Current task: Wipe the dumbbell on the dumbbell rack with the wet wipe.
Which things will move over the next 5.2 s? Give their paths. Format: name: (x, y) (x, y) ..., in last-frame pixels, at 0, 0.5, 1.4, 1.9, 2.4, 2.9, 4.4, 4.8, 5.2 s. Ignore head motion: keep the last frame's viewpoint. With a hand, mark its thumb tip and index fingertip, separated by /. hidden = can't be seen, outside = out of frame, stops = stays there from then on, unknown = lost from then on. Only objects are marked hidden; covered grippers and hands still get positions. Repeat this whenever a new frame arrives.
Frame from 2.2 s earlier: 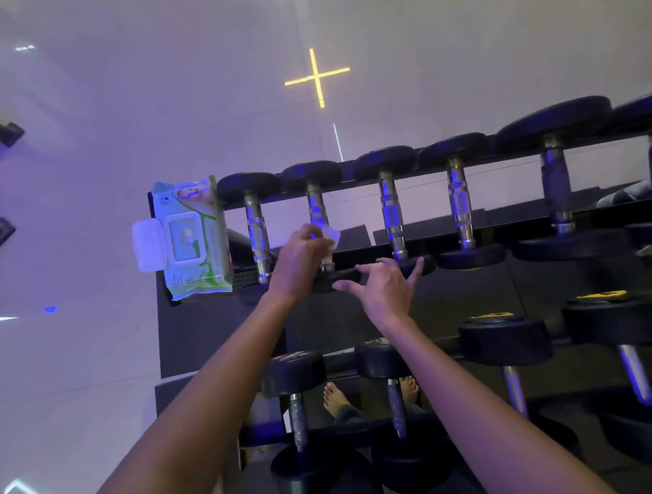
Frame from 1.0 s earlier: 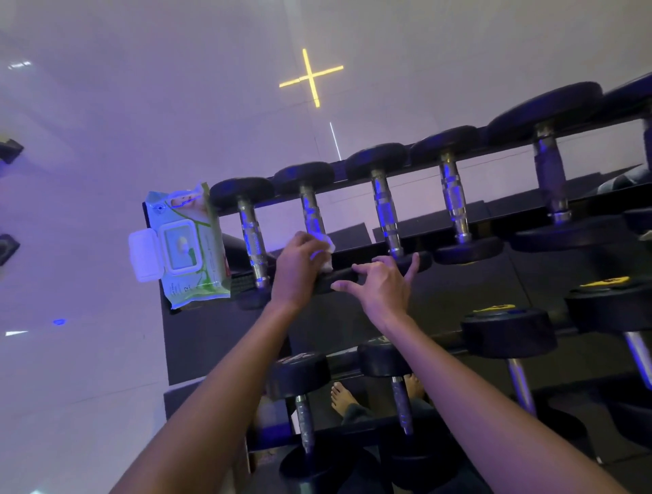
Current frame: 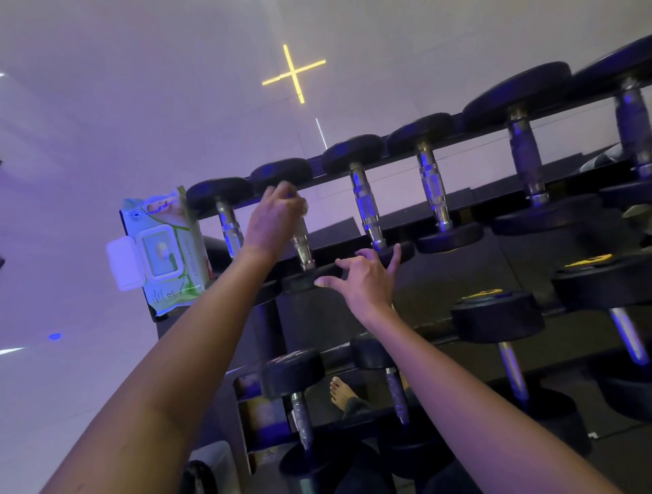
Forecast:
white wet wipe: (303, 205) (290, 218) (329, 241) (390, 234) (376, 237) (369, 242) (391, 236) (347, 167) (342, 175)
left hand: (299, 211)/(298, 214) (299, 225)/(296, 222) (333, 239)/(329, 236) (385, 249)/(385, 246) (375, 245)/(378, 245) (374, 247)/(372, 248) (391, 232)/(393, 233) (348, 179)/(346, 176) (345, 181)/(347, 178)
right hand: (318, 271)/(340, 254) (318, 271)/(341, 255) (395, 262)/(415, 241) (388, 257)/(403, 260) (389, 256)/(406, 251) (388, 257)/(406, 252) (388, 256)/(400, 259) (408, 265)/(414, 232) (399, 250)/(389, 244)

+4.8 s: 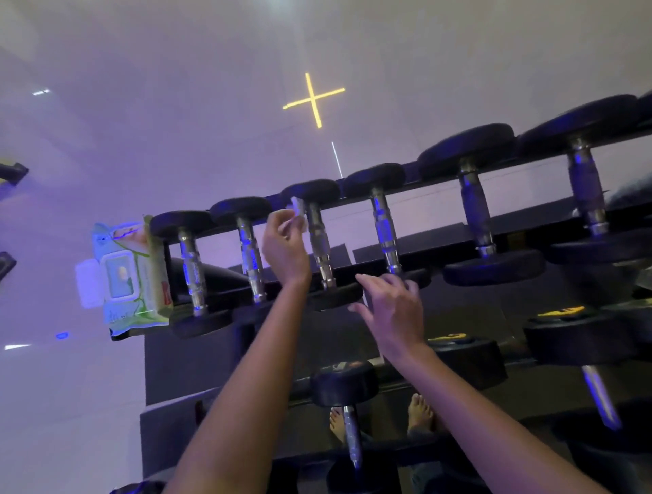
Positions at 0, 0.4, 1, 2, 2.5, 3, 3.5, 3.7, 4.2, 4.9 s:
white wet wipe: (297, 208) (299, 212) (308, 209) (319, 258) (324, 240) (315, 227) (306, 227) (309, 241) (329, 224) (329, 238)
left hand: (298, 219)/(297, 215) (303, 219)/(303, 216) (311, 216)/(314, 211) (325, 264)/(325, 263) (324, 247)/(325, 248) (323, 229)/(320, 227) (303, 235)/(316, 237) (305, 249)/(318, 246) (328, 233)/(331, 223) (328, 245)/(322, 249)
right hand: (352, 306)/(361, 273) (352, 289)/(344, 282) (354, 290)/(345, 283) (330, 298)/(349, 274) (330, 296)/(356, 280) stops

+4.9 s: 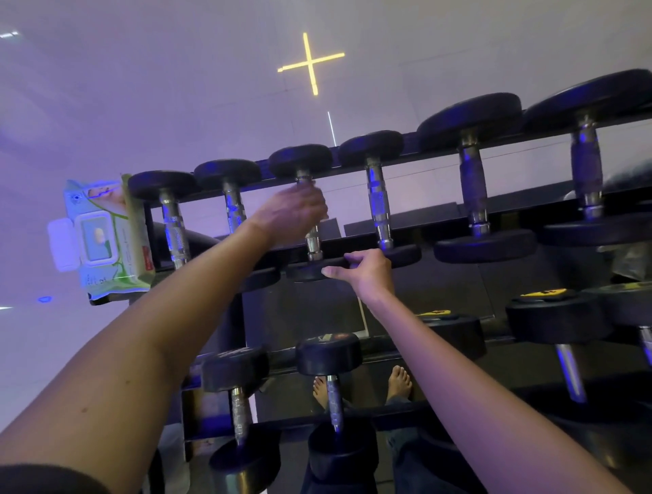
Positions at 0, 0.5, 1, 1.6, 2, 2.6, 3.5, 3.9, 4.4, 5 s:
white wet wipe: (320, 209) (328, 227) (315, 221) (297, 196) (299, 208) (310, 213) (308, 240) (346, 240) (396, 229) (386, 236)
left hand: (319, 216)/(313, 220) (317, 242)/(326, 227) (314, 233)/(317, 221) (298, 205)/(308, 200) (295, 224)/(312, 214) (316, 217)/(317, 217) (315, 241)/(311, 236) (354, 238)/(350, 234) (390, 247)/(392, 241) (383, 239)/(384, 241)
right hand: (322, 268)/(345, 255) (323, 268)/(346, 255) (322, 268)/(346, 255) (322, 268)/(346, 255) (322, 269)/(346, 256) (323, 268)/(346, 255) (327, 268)/(346, 257) (395, 263)/(404, 259) (402, 254)/(410, 259) (403, 254)/(413, 256)

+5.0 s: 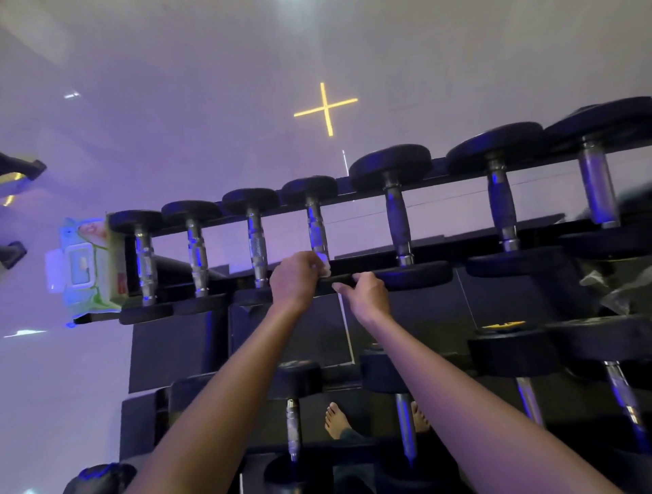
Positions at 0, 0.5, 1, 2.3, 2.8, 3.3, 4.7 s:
white wet wipe: (323, 266) (314, 264) (312, 262) (314, 269) (312, 264) (310, 206) (299, 210)
left hand: (320, 268)/(322, 270) (320, 270)/(317, 273) (316, 270)/(317, 268) (312, 272)/(313, 274) (314, 270)/(315, 273) (314, 212)/(316, 205) (302, 216)/(297, 210)
right hand: (337, 282)/(351, 284) (334, 281)/(351, 279) (335, 283)/(353, 278) (331, 281)/(353, 277) (330, 284)/(353, 278) (348, 299)/(345, 263) (348, 310)/(342, 295)

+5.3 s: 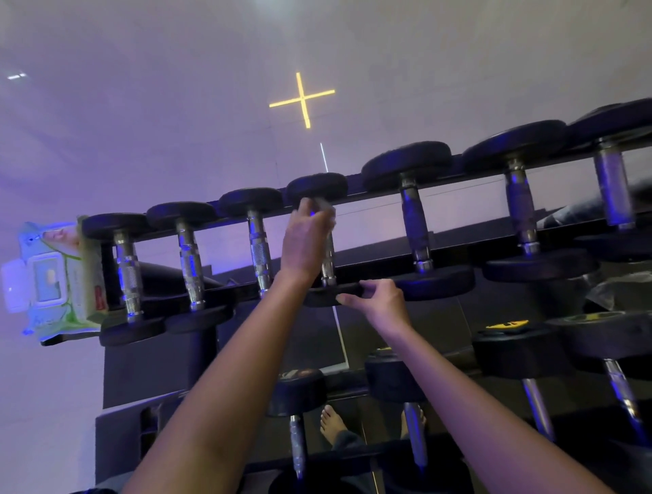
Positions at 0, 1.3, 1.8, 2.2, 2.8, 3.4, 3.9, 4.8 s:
white wet wipe: (325, 211) (314, 229) (314, 238) (317, 223) (333, 251) hidden hidden (310, 221)
left hand: (329, 223)/(331, 217) (319, 229)/(317, 228) (317, 240)/(314, 237) (323, 237)/(325, 234) (330, 265)/(330, 265) (337, 260)/(331, 263) (325, 257)/(337, 249) (311, 222)/(313, 218)

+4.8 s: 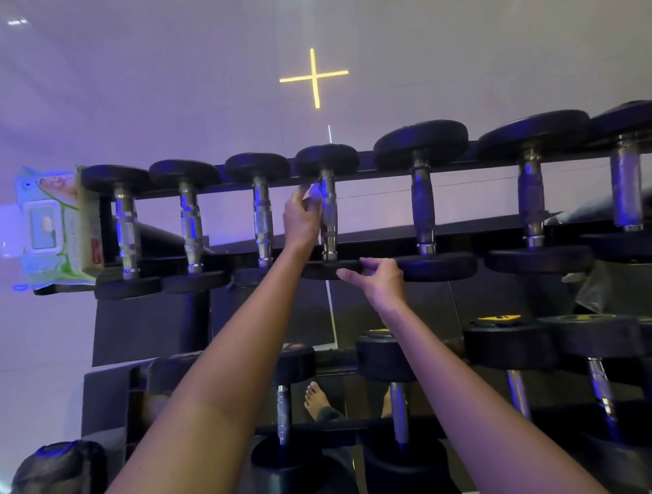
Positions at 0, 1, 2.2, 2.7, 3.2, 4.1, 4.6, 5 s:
white wet wipe: (316, 194) (320, 234) (385, 268) (442, 263) (447, 235) (408, 242) stops
left hand: (317, 194)/(319, 192) (327, 230)/(323, 226) (395, 265)/(389, 256) (452, 265)/(445, 251) (443, 245)/(446, 242) (409, 250)/(408, 249) (416, 250)/(422, 247) (414, 247)/(423, 244)
right hand: (335, 270)/(360, 260) (337, 270)/(360, 258) (421, 263)/(418, 268) (502, 287)/(494, 295) (469, 260)/(470, 254) (448, 259)/(465, 252) (457, 259)/(469, 252) (456, 260)/(469, 252)

